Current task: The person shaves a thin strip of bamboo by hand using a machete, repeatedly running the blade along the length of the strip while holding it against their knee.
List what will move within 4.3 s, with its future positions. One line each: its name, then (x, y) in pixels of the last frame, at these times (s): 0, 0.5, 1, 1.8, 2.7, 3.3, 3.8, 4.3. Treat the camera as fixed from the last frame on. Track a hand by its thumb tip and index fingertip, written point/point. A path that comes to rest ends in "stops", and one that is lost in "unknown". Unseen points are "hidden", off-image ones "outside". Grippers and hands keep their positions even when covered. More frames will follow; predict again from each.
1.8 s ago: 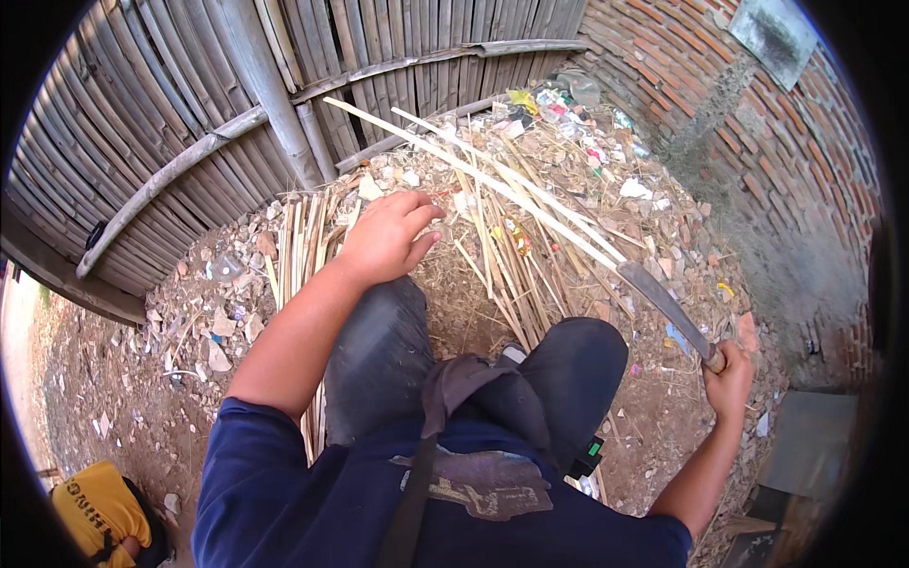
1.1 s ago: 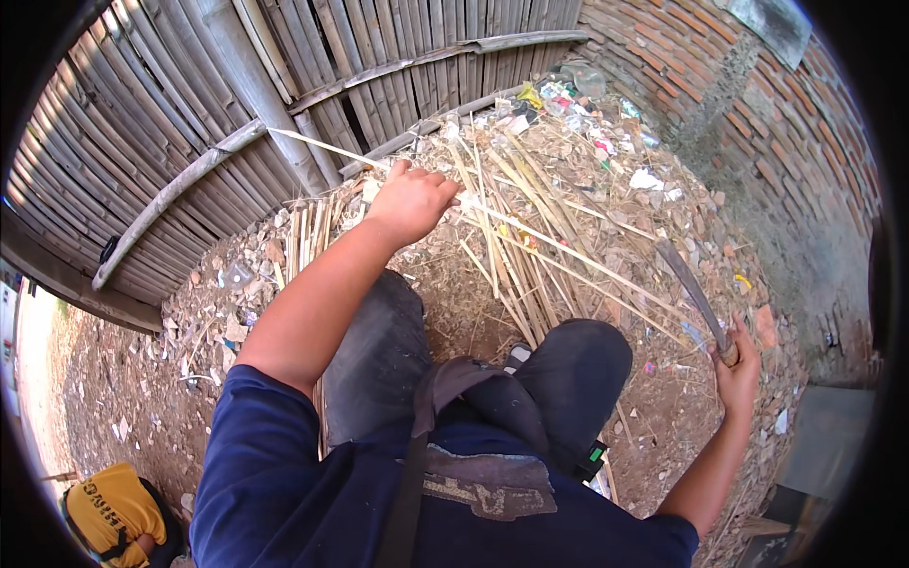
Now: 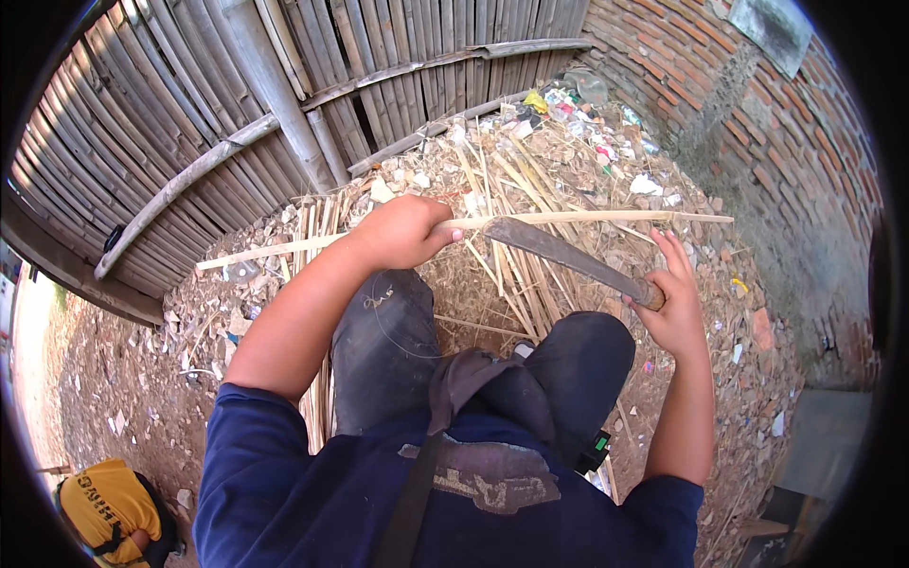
machete with wooden handle: (575, 258) (535, 253) (600, 246) (671, 201) (520, 234) (614, 174) (591, 169) (622, 169)
long flat bamboo strip: (469, 224) (470, 245) (521, 231) (508, 199) (485, 150) (523, 147) (580, 165) (505, 141)
left hand: (457, 237)/(437, 230) (453, 260)/(445, 240) (386, 223)/(390, 196) (379, 249)/(357, 265) (399, 277)/(387, 274) (460, 262)/(451, 256) (494, 275)/(484, 262) (434, 270)/(421, 264)
right hand: (639, 299)/(650, 285) (625, 278)/(622, 260) (672, 290)/(673, 272) (709, 268)/(717, 248) (617, 267)/(618, 257) (551, 256)/(551, 256) (520, 230)/(533, 238) (587, 229)/(595, 237)

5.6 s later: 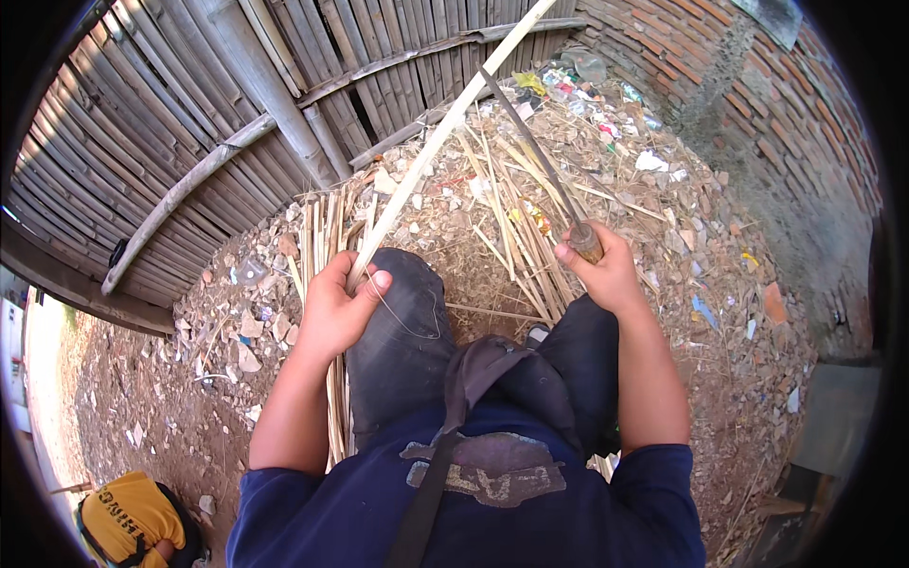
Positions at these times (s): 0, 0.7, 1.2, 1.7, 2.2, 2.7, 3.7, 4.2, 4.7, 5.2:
machete with wooden handle: (540, 156) (471, 157) (645, 133) (402, 279) (404, 278) (415, 226) (407, 231) (408, 242) (424, 220) (397, 254)
long flat bamboo strip: (443, 131) (509, 96) (435, 106) (471, 191) (451, 216) (450, 224) (458, 224) (457, 232) (465, 224) (459, 214)
left hand: (386, 273)/(366, 273) (461, 201)/(433, 204) (395, 221)/(386, 222) (367, 356)/(368, 377) (356, 371)/(349, 387) (355, 374)/(346, 390) (349, 371)/(341, 386) (352, 375)/(342, 389) (352, 368)/(341, 383) (347, 374)/(337, 389)
right hand: (556, 247)/(569, 238) (477, 301)/(479, 292) (608, 210)/(607, 210) (477, 302)/(486, 280) (478, 289)/(479, 272) (488, 258)/(487, 244) (481, 265)/(483, 251) (485, 265)/(483, 254) (497, 254)/(491, 234) (482, 266)/(480, 251)

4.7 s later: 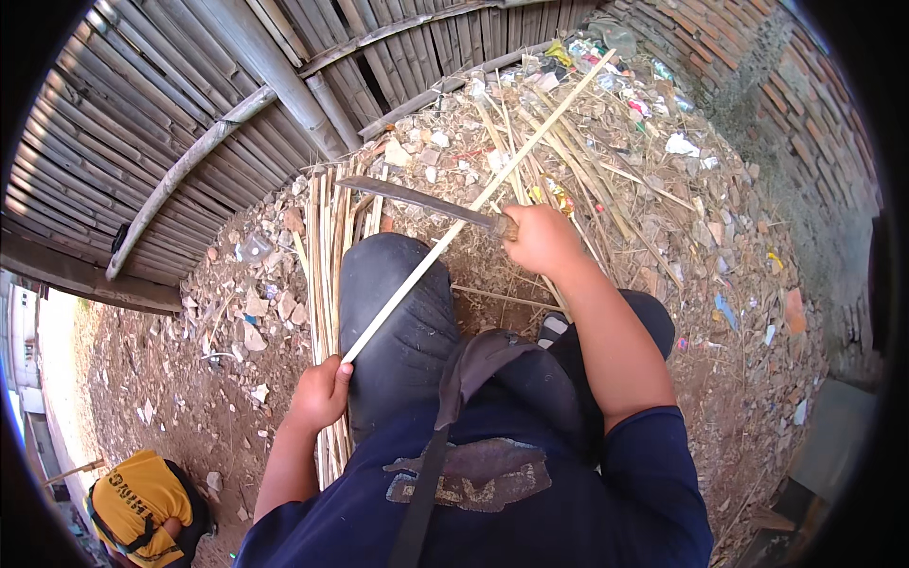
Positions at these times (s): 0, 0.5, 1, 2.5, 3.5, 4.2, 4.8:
machete with wooden handle: (429, 202) (398, 240) (414, 245) (436, 190) (568, 116) (592, 119) (414, 234)
long flat bamboo strip: (476, 206) (470, 194) (479, 209) (465, 211) (453, 240) (481, 222) (408, 264)
left hand: (349, 364)/(338, 379) (344, 371)/(335, 384) (343, 370)/(333, 385) (326, 375)/(318, 391) (303, 392)/(299, 390) (400, 326)/(376, 301) (358, 327)/(345, 349)
right hand: (511, 242)/(505, 219) (494, 256)/(492, 238) (508, 253)/(505, 238) (520, 235)/(516, 220) (538, 173)/(536, 174) (535, 185)/(533, 179) (499, 260)/(495, 242)

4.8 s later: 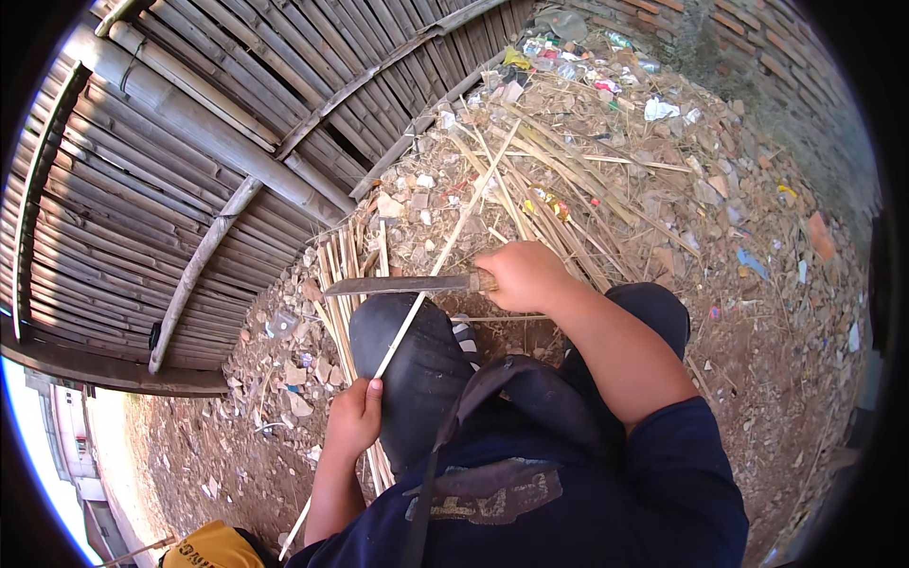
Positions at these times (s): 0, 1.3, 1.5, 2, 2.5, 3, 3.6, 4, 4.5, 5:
machete with wooden handle: (409, 284) (397, 298) (413, 247) (422, 236) (429, 220) (401, 276) (396, 281) (404, 267) (419, 258) (466, 197)
long flat bamboo strip: (412, 312) (410, 334) (407, 334) (407, 333) (408, 338) (410, 332) (409, 332) (410, 332) (411, 341) (404, 353)
left hand: (377, 379)/(371, 400) (375, 400)/(367, 411) (376, 396)/(367, 409) (376, 399)/(368, 411) (374, 401)/(364, 413) (379, 405)/(368, 417) (377, 404)/(366, 416) (377, 405)/(365, 417) (378, 408)/(366, 419) (373, 404)/(359, 415)
right hand: (494, 289)/(488, 272) (490, 297)/(484, 283) (498, 275)/(491, 255) (498, 280)/(491, 263) (509, 256)/(508, 241) (488, 289)/(483, 275) (494, 277)/(488, 263) (499, 270)/(495, 257) (501, 278)/(498, 265) (521, 241)/(521, 229)

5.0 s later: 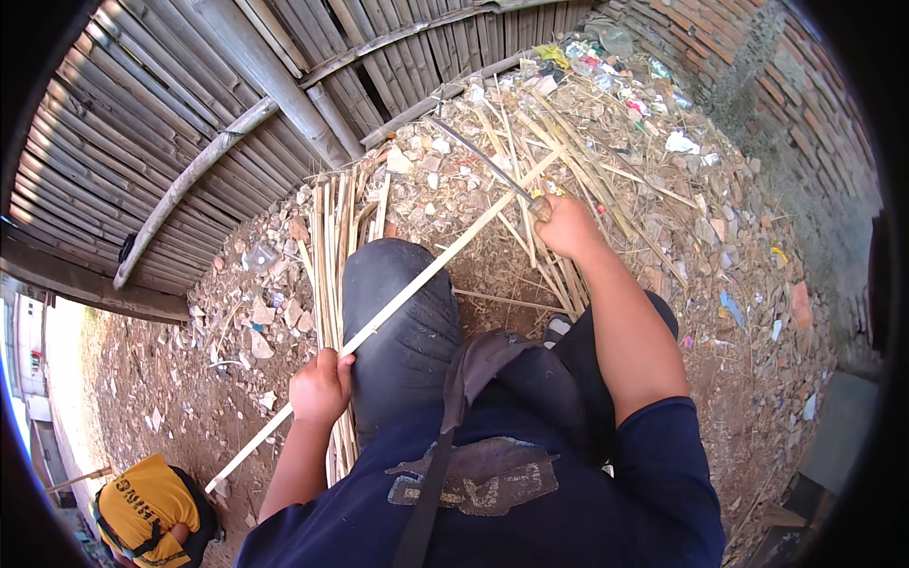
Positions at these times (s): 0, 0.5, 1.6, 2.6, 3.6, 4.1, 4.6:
machete with wooden handle: (490, 165) (483, 150) (421, 197) (465, 159) (431, 194) (459, 173) (458, 178)
long flat bamboo strip: (391, 308) (394, 296) (394, 280) (394, 290) (394, 287) (388, 287) (383, 299)
right hand: (534, 221)/(536, 210) (535, 215)/(538, 200) (500, 247)/(495, 235) (514, 225)/(510, 210) (509, 241)/(507, 229) (519, 235)/(513, 220) (516, 233)/(510, 220)

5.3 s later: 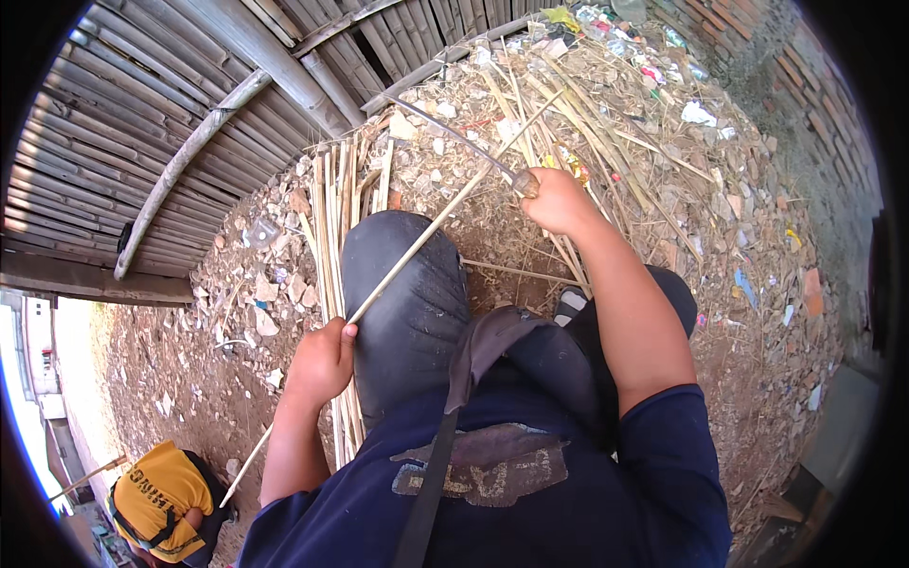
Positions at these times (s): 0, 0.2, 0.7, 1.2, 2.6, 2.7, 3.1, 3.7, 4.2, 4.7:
machete with wooden handle: (464, 141) (416, 203) (446, 149) (452, 127) (416, 208) (438, 173) (451, 178) (444, 182) (433, 192) (416, 211)
long flat bamboo strip: (391, 275) (400, 269) (396, 270) (407, 277) (438, 258) (436, 258) (436, 270) (430, 270) stops
left hand: (352, 325)/(342, 339) (353, 328)/(344, 342) (354, 329)/(345, 344) (367, 334)/(359, 350) (372, 381)/(359, 401) (370, 380)/(358, 399) (368, 379)/(356, 391) (356, 370)/(340, 385) stops
right hand: (524, 201)/(524, 189) (516, 227)/(512, 210) (518, 208)/(518, 194) (483, 209)/(493, 192) (511, 233)/(510, 204) (515, 223)/(516, 198) (526, 225)/(531, 212) (525, 233)/(527, 219) (522, 231)/(523, 217) (509, 232)/(507, 212)

